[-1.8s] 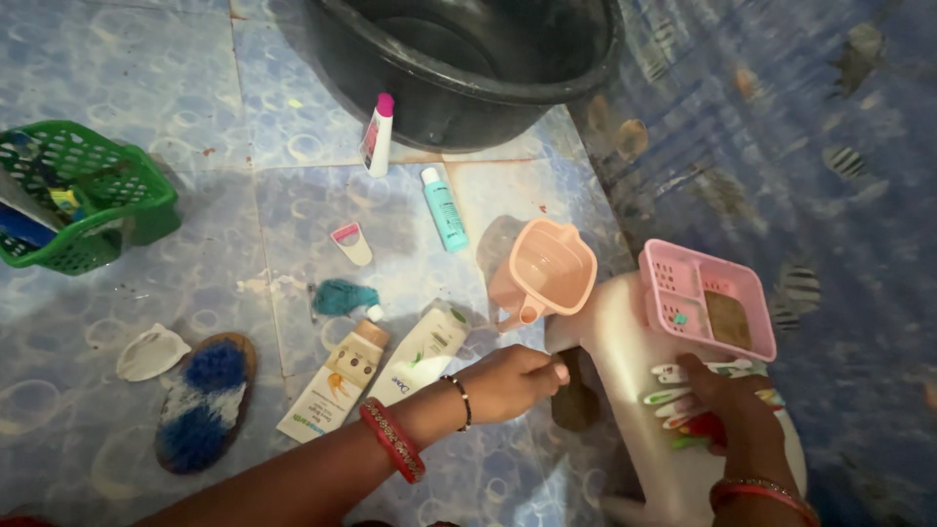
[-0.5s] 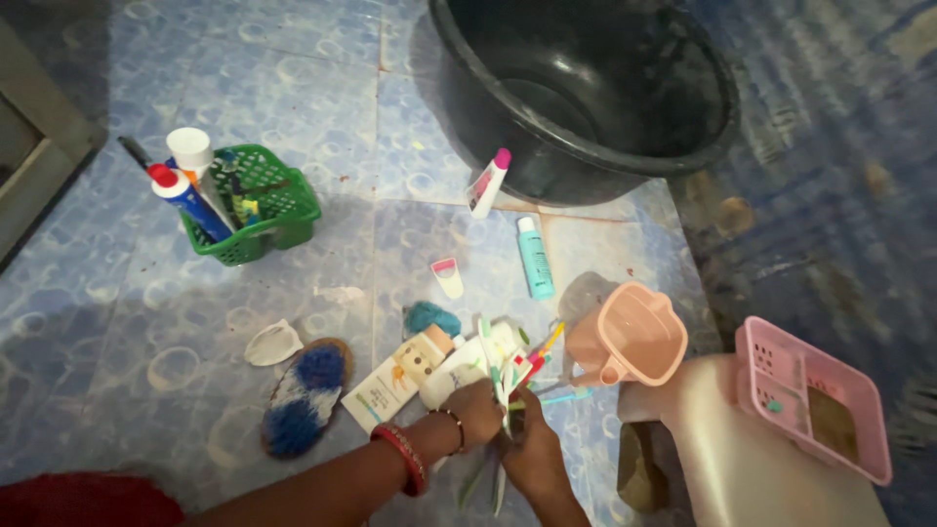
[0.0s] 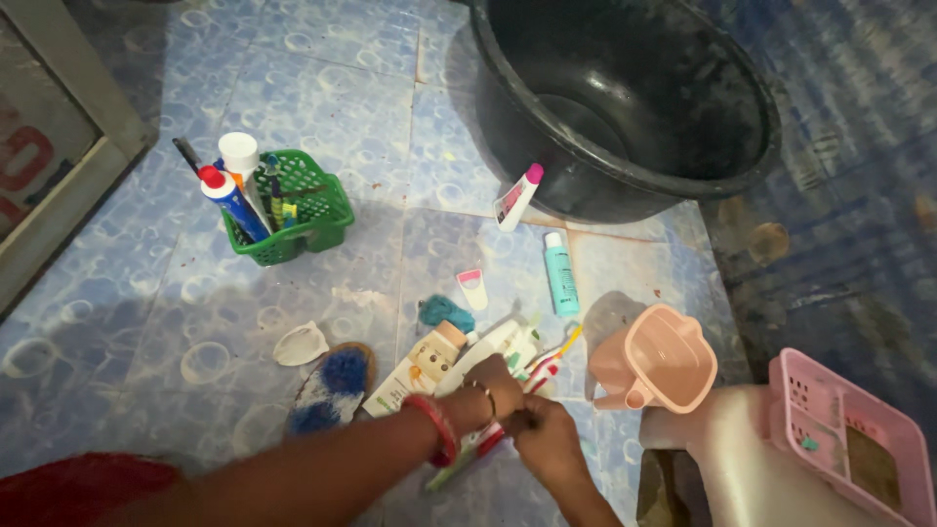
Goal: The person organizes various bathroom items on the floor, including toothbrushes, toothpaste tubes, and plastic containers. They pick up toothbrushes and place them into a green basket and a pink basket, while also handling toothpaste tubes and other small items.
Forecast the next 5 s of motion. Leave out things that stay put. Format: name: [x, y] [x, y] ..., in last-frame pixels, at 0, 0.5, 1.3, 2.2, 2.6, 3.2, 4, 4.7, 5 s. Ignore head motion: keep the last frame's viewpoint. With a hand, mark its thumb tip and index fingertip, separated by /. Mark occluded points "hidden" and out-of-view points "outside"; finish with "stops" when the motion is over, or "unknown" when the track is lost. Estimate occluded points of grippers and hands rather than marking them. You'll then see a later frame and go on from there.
white and mint toothbrush: [505, 303] [518, 234] [336, 164] [335, 174] stops
green toothbrush with teal bristles: hidden [435, 345] [362, 213] [357, 223] stops
pair of white and red toothbrushes: hidden hidden hidden [508, 432] [508, 432] [508, 432] [537, 403] [478, 220] [412, 116]
blue and yellow toothbrush: hidden hidden hidden hidden hidden hidden hidden [486, 236] [432, 159]
orange and red toothbrush pair: [515, 403] [526, 423] [526, 423] [526, 423] [526, 423] [526, 423] hidden hidden hidden
yellow toothbrush: [559, 351] hidden hidden [518, 369] [518, 369] [518, 369] [518, 369] hidden hidden
left hand: [524, 388]/[509, 384] [497, 291]/[490, 285] [370, 151]/[377, 149] [381, 210]/[399, 200] [415, 271]/[431, 267] [487, 377]/[480, 370] [495, 450]/[505, 417] [463, 264]/[468, 258] [432, 144]/[435, 141]
right hand: [509, 419]/[507, 416] [473, 334]/[477, 307] [360, 214]/[362, 209] [506, 319]/[527, 337] [534, 408]/[565, 426] [540, 423]/[570, 436] [541, 418]/[534, 402] [504, 204]/[511, 187] [453, 122]/[473, 108]

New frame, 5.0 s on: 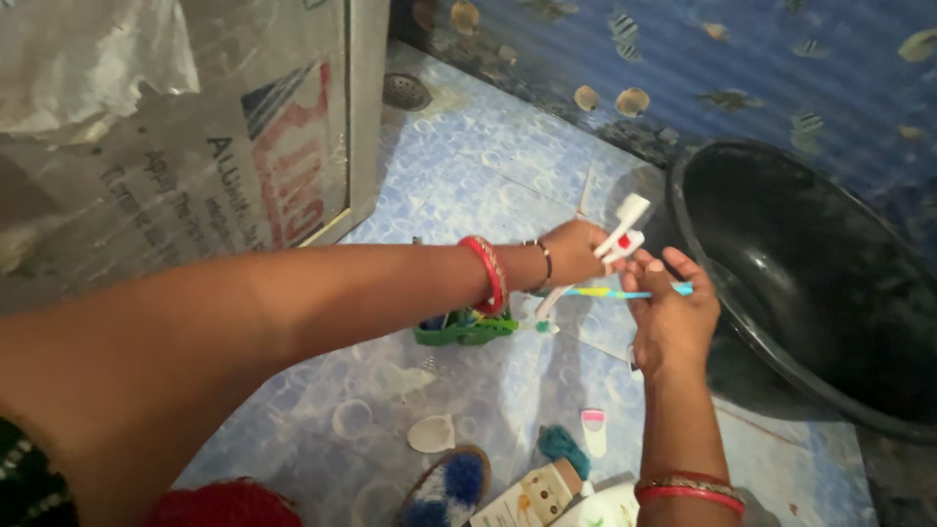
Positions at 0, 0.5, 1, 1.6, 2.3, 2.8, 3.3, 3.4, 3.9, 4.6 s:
pair of white and red toothbrushes: [608, 246] [543, 263] [514, 296] [516, 299] [519, 304] [519, 304] [519, 304] [519, 304] [519, 304] hidden
blue and yellow toothbrush: [627, 293] [563, 306] [520, 310] [532, 312] [547, 314] stops
orange and red toothbrush pair: hidden hidden hidden hidden outside outside outside outside [629, 388] [634, 283]
yellow toothbrush: hidden hidden hidden hidden hidden [688, 510] [710, 509] [724, 491] [688, 369] [683, 323]
left hand: [614, 272]/[616, 268] [539, 272]/[549, 274] [529, 283]/[524, 277] [577, 297]/[588, 277] [608, 441]/[618, 449] [604, 477]/[612, 484] [615, 455]/[623, 460] [628, 439]/[640, 428] [631, 401]/[631, 400] [640, 296]/[644, 292]
right hand: [653, 267]/[670, 257] [560, 283]/[573, 275] [547, 305]/[543, 269] [631, 371]/[617, 334] [655, 521]/outside [643, 513]/outside [683, 493]/[688, 515] [691, 468]/[695, 483] [658, 359]/[659, 356] [670, 315]/[671, 303]

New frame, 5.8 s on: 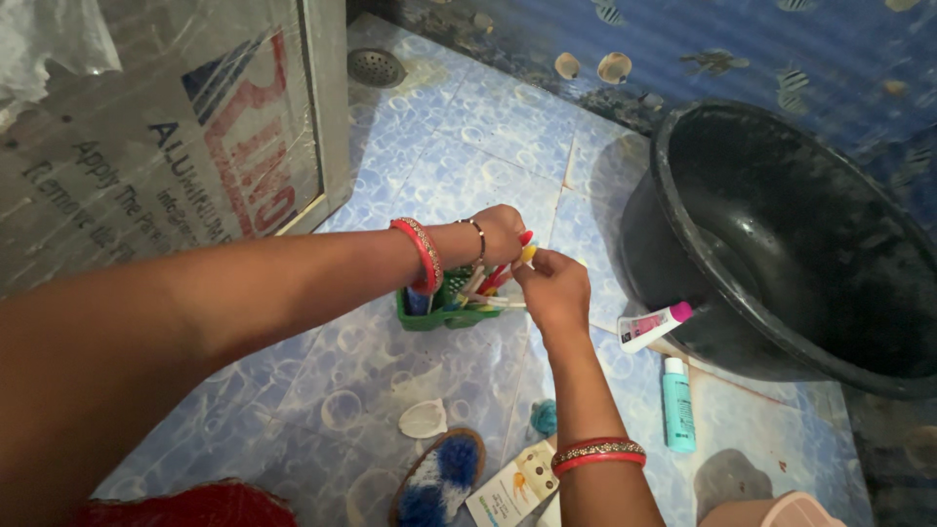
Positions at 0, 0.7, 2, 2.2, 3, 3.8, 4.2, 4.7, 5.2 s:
small white and pink tube: [591, 405] [591, 405] [591, 405] [591, 405] [591, 405] [591, 405] [582, 405] [573, 404] [566, 404]
white oval soap piece: [423, 419] [423, 419] [423, 419] [423, 419] [423, 419] [423, 419] [422, 434] [414, 430] [405, 415]
yellow toothbrush: [520, 265] [514, 288] stops
lime green and purple toothbrush: hidden hidden [619, 473] [583, 375] [462, 239] stops
left hand: [514, 256]/[509, 256] [523, 272]/[546, 247] [605, 392]/[600, 371] [624, 357]/[625, 337] [506, 225]/[523, 220] [551, 401]/[548, 397] [431, 432]/[448, 410] [418, 415]/[424, 408] [471, 384]/[489, 361]
right hand: [518, 266]/[529, 260] [582, 306]/[579, 288] [652, 403]/[674, 428] [636, 325]/[648, 343] [546, 303]/[555, 283] [589, 407]/[592, 379] [575, 407]/[583, 398] [570, 402]/[580, 384] [565, 408]/[563, 384]

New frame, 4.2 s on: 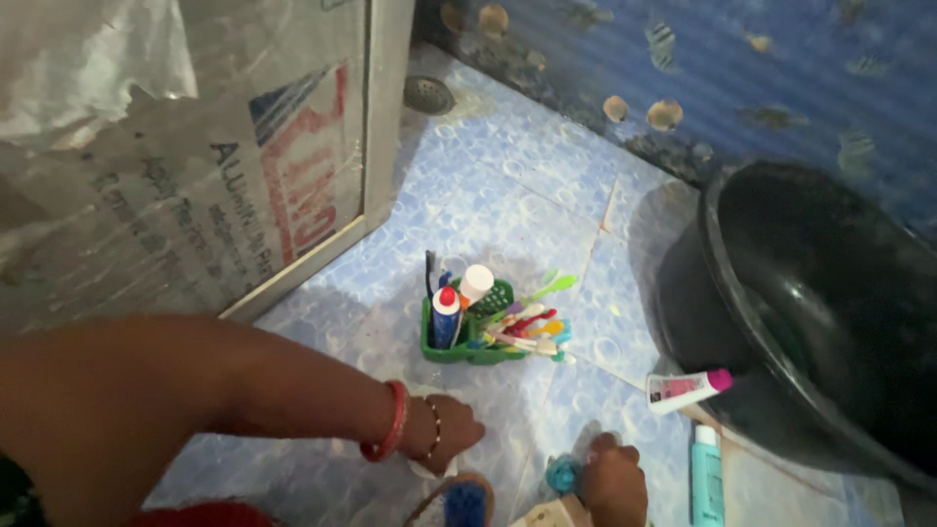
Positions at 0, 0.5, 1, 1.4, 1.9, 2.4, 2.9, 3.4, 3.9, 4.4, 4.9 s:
green plastic basket: [473, 326] [473, 326] [473, 326] [473, 326] [473, 326] [473, 326] [420, 334] [402, 335] [382, 345] [392, 360] [416, 369]
blue toothpaste tube with red cap: [445, 318] [445, 318] [445, 318] [445, 318] [453, 317] [458, 314] [455, 317] [442, 319] [411, 339] [414, 357] [454, 373]
white Dant Kanti toothpaste tube: [474, 287] [474, 287] [474, 287] [474, 287] [488, 291] [485, 292] [505, 292] [506, 295] [456, 308] [426, 321] [490, 327]
small white and pink tube: [598, 457] [589, 453] [581, 450] [581, 459] [580, 474] stops
white oval soap piece: [432, 464] [426, 460] [427, 442] stops
left hand: [441, 462]/[460, 441] [430, 443]/[436, 435] [488, 419]/[507, 397] [439, 292]/[462, 251] [438, 320]/[454, 297] [440, 323]/[464, 291] [462, 318]/[469, 295] [508, 340]/[478, 313] [525, 294]/[468, 329] [416, 310]/[406, 308] [426, 325]/[428, 317]
right hand: [589, 454]/[598, 444] [583, 446]/[595, 429] [578, 452]/[578, 426] [498, 400]/[514, 380] [430, 338]/[462, 291] [441, 328]/[456, 303] [461, 321]/[475, 303] [442, 318]/[471, 290] [396, 313]/[442, 298] [399, 326]/[416, 319] [472, 321]/[477, 312]

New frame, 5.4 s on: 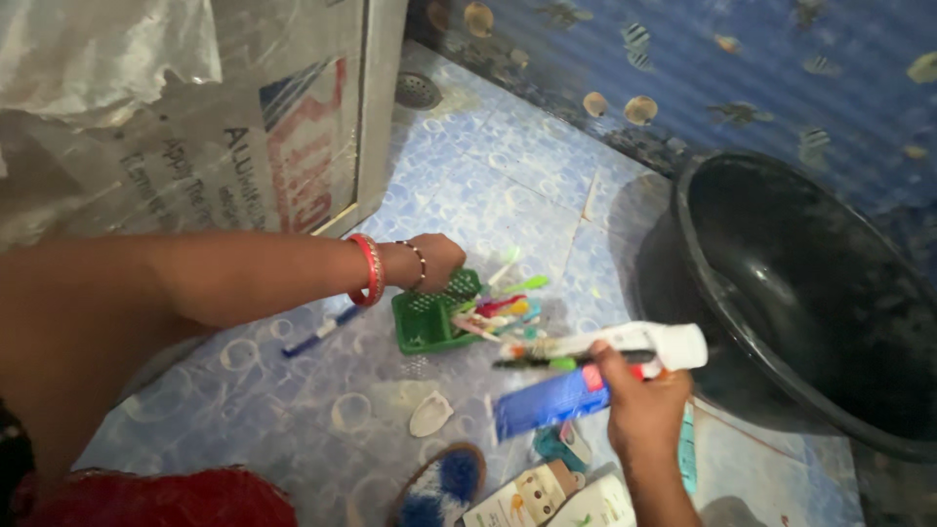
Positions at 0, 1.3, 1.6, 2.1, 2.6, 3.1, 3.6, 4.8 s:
green plastic basket: [438, 315] [455, 292] stops
blue toothpaste tube with red cap: [556, 400] [528, 454] [524, 447] [541, 460] [627, 427] outside outside outside
white Dant Kanti toothpaste tube: [603, 347] [546, 400] stops
blue and white toothbrush: [322, 332] [368, 344] [473, 395] [540, 388] hidden hidden hidden hidden
black and green toothbrush: [571, 360] [503, 445] [513, 421] stops
left hand: [440, 278]/[446, 274] [336, 391]/[349, 360] [432, 454]/[439, 426] [556, 472]/[557, 445] [622, 400]/[609, 420] [610, 400]/[608, 405] [581, 380]/[576, 384] [585, 390]/[582, 402]
right hand: [601, 346]/[608, 341] [525, 436]/[568, 417] [516, 439]/[547, 422] [563, 414]/[560, 417] [613, 441]/[606, 430] outside outside outside

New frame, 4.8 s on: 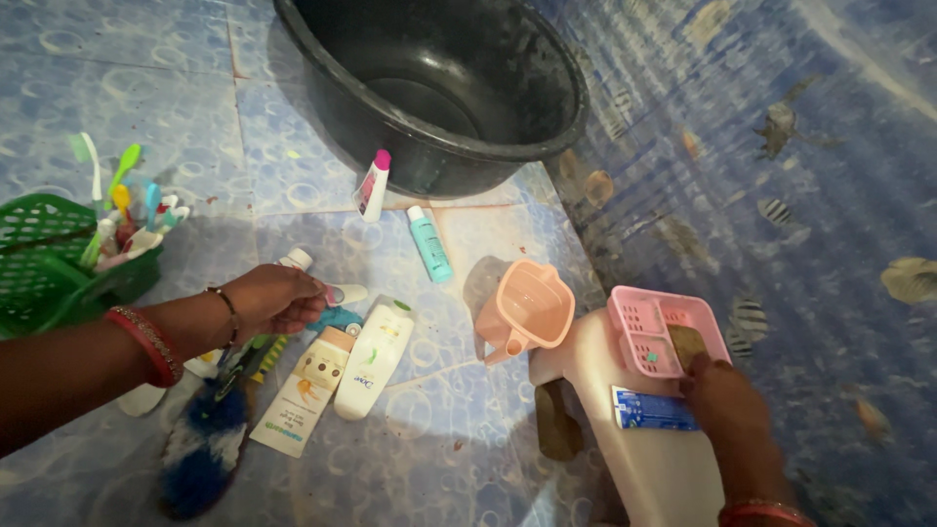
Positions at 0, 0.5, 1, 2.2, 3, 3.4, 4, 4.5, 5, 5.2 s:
pink plastic basket: [668, 332] [719, 376] hidden hidden hidden hidden hidden hidden hidden hidden
blue toothpaste tube with red cap: [656, 411] [656, 411] hidden outside outside outside outside stops
small white and pink tube: [346, 294] [346, 294] [346, 294] [346, 294] [346, 294] [346, 294] [346, 294] [359, 323] [316, 298] [180, 355]
left hand: [320, 289]/[328, 301] [313, 286]/[321, 299] [429, 326]/[423, 323] outside outside [44, 298]/[30, 278] [169, 429]/[143, 424] [190, 395]/[189, 389] [165, 449]/[183, 411] [119, 476]/[137, 445]
right hand: [688, 382]/[697, 372] [693, 406]/[705, 396] [656, 367]/[666, 362] [46, 320]/[60, 337] [204, 378]/[198, 359] [201, 446]/[134, 423] [251, 393]/[243, 396] [360, 336]/[369, 313] [320, 306]/[328, 302] [195, 342]/[197, 344]

